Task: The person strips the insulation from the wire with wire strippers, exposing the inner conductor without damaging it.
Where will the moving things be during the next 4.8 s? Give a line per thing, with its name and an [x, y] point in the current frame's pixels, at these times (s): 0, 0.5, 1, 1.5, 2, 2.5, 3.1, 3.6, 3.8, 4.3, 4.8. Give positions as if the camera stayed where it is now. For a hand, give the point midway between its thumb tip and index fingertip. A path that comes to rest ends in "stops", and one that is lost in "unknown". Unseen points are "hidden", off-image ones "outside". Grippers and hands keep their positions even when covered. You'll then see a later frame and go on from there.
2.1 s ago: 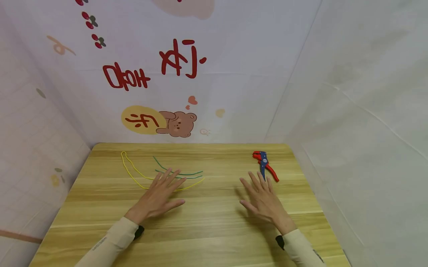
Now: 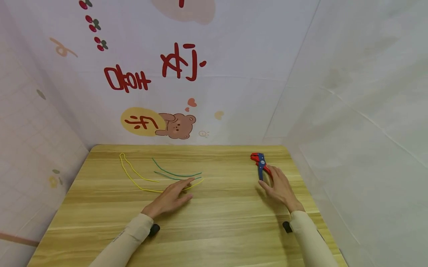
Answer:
red and blue wire stripper: [261, 164] [261, 164] [262, 164] [262, 163] [263, 166] [264, 169] [265, 168] [259, 170] [255, 172] [241, 181] [234, 183]
left hand: [192, 188] [190, 188] [188, 190] [187, 192] [187, 193] [186, 193] [185, 191] [184, 189] [183, 188] [183, 190] [185, 192]
right hand: [265, 175] [264, 172] [264, 171] [264, 172] [264, 176] [267, 180] [264, 179] [255, 181] [249, 185] [234, 195] [226, 198]

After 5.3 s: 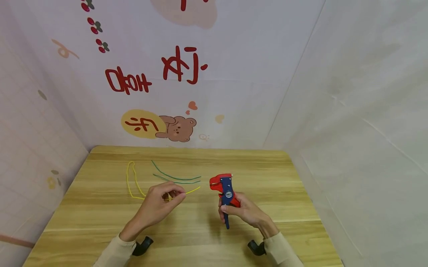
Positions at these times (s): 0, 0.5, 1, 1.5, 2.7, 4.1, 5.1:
long yellow wire: [128, 186] [130, 187] [135, 189] [138, 188] stops
left hand: [184, 198] [184, 199] [189, 200] [192, 200] [195, 199] [195, 199] [195, 194]
right hand: [220, 210] [217, 212] [216, 214] [216, 215] [214, 217] stops

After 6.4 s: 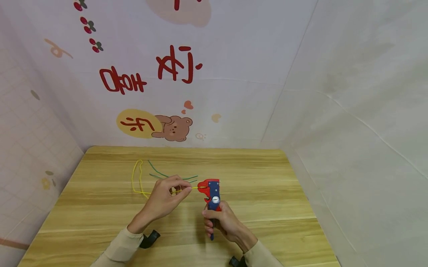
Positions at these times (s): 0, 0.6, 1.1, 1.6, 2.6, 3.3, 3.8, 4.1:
red and blue wire stripper: [215, 200] [215, 199] [217, 197] [217, 197] [217, 197] [224, 194] [228, 194] [231, 192]
left hand: [191, 191] [190, 191] [191, 191] [192, 191] [190, 190] [182, 188] [183, 192] [184, 195]
right hand: [203, 217] [203, 216] [206, 214] [207, 214] [206, 213] [212, 210] [217, 209] [219, 207]

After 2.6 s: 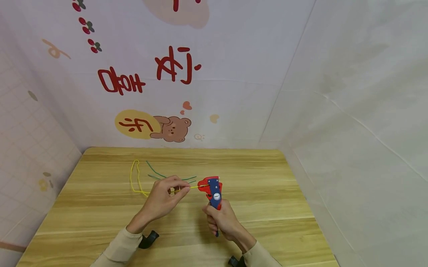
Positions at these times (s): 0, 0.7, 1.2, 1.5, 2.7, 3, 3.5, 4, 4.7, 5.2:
red and blue wire stripper: [216, 197] [223, 195] [227, 194] [230, 192] [232, 193] stops
long yellow wire: [131, 185] [125, 185] [123, 186] [123, 187] [121, 194] stops
left hand: [189, 190] [182, 188] [182, 192] [183, 196] [186, 203] [187, 205] [188, 206] stops
right hand: [205, 214] [211, 210] [216, 209] [218, 207] [220, 206] stops

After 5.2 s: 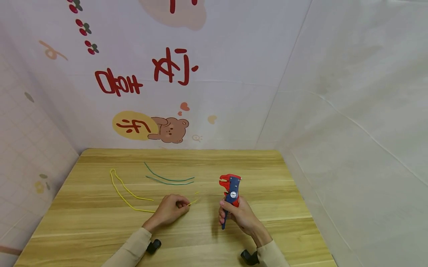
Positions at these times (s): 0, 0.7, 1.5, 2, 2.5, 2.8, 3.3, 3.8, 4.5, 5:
short green wire: [170, 184] [170, 184] [170, 184] [170, 184] [170, 184] [170, 184] [170, 184] [171, 183] [166, 192] [167, 193]
left hand: [188, 209] [189, 207] [190, 206] [186, 201] [180, 196] [178, 193] [177, 189] [179, 186] [175, 196] [175, 195]

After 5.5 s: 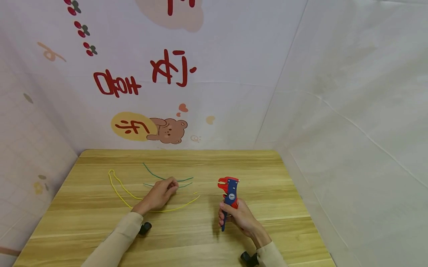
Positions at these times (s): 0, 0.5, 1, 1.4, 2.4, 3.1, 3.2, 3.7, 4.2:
red and blue wire stripper: [231, 197] [229, 199] [227, 199] [224, 197] [215, 195] [212, 195] stops
right hand: [220, 208] [218, 211] [215, 211] [212, 208] [204, 208] [200, 209] stops

